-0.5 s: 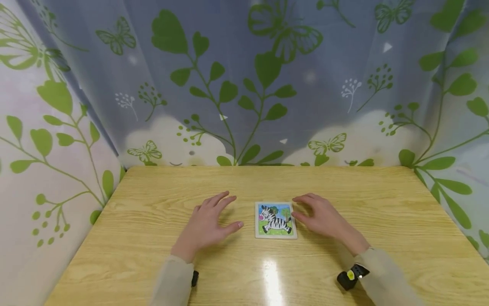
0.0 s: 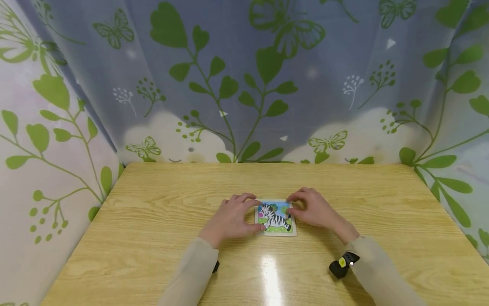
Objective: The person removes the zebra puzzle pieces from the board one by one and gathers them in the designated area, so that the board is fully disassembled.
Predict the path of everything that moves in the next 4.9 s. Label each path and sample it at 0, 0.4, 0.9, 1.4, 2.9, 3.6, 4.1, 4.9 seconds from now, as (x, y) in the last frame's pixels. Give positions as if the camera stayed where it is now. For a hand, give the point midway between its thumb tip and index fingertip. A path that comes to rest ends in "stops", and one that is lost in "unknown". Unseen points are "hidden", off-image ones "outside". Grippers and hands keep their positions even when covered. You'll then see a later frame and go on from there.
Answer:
puzzle piece with blue sky and green tree: (284, 208) (284, 208) (284, 208) (284, 208) (284, 208) (284, 208) (285, 205) (297, 200)
right hand: (285, 204) (285, 205) (284, 205) (284, 204) (283, 204) (283, 204) (284, 202) (298, 196)

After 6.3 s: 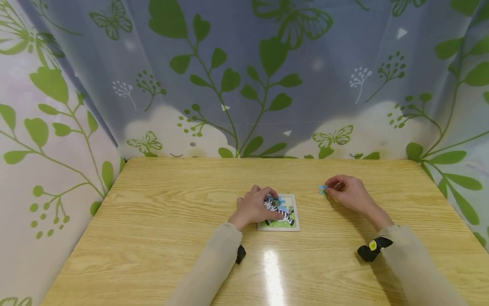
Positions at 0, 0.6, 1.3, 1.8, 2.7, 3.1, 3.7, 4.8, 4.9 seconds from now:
puzzle piece with zebra rump and tail: (290, 212) (290, 212) (290, 212) (289, 211) (289, 209) (287, 208) (287, 208) (333, 196) (334, 194)
right hand: (321, 186) (298, 200) (288, 208) (288, 208) (289, 207) (290, 206) (290, 206) (336, 192) (337, 190)

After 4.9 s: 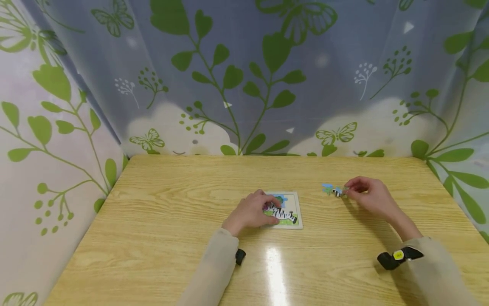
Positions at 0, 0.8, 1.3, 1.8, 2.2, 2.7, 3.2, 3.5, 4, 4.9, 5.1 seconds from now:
puzzle piece with zebra hind leg and grass: (293, 220) (293, 220) (293, 220) (293, 220) (294, 216) (294, 215) (294, 214) (296, 214) (310, 208) (353, 196) (359, 195)
right hand: (340, 188) (338, 185) (309, 203) (294, 210) (290, 213) (290, 213) (290, 211) (294, 209) (308, 202) (351, 191) (355, 188)

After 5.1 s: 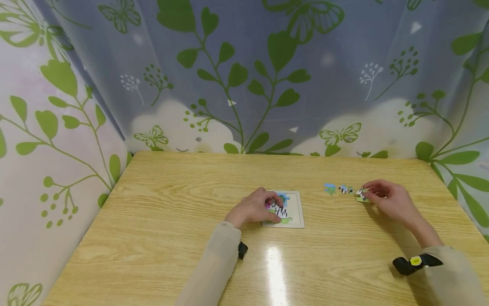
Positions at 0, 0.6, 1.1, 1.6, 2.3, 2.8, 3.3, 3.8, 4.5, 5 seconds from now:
puzzle piece with sky and dark bush: (283, 198) (283, 198) (283, 198) (283, 198) (283, 198) (281, 199) (281, 198) (282, 198) (307, 197) (323, 201)
left hand: (280, 211) (279, 211) (280, 209) (275, 199) stops
right hand: (358, 189) (359, 184) (341, 187) (313, 191) (289, 195) (287, 196) (287, 196) (287, 193) (310, 194) (326, 197)

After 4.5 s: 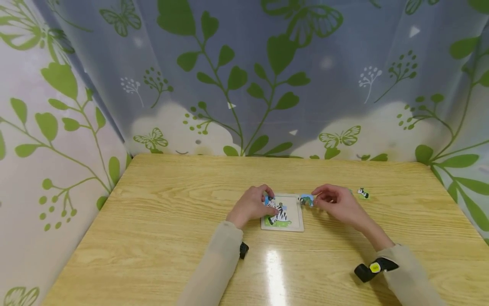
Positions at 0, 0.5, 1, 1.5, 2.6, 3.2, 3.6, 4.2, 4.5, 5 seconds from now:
puzzle piece with sky and dark bush: (306, 200) (323, 203) (333, 205) (333, 206) hidden (332, 207) stops
puzzle piece with striped zebra body: (282, 212) (282, 212) (282, 212) (282, 212) (282, 212) (282, 212) (280, 210) (280, 209) (280, 208) (295, 203)
right hand: (310, 197) (326, 200) (335, 202) (334, 202) (295, 201) (281, 204) (279, 205) (280, 204) (281, 203) (294, 196)

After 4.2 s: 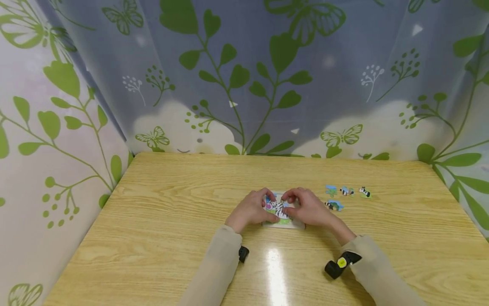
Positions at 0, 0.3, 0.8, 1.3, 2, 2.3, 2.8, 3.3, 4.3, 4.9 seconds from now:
puzzle piece with striped zebra body: (281, 207) (281, 206) (296, 202) (330, 203) (351, 206) stops
right hand: (282, 203) (283, 201) (296, 194) (327, 195) (347, 198) (348, 197) (334, 199) (307, 205) (285, 215) (285, 216)

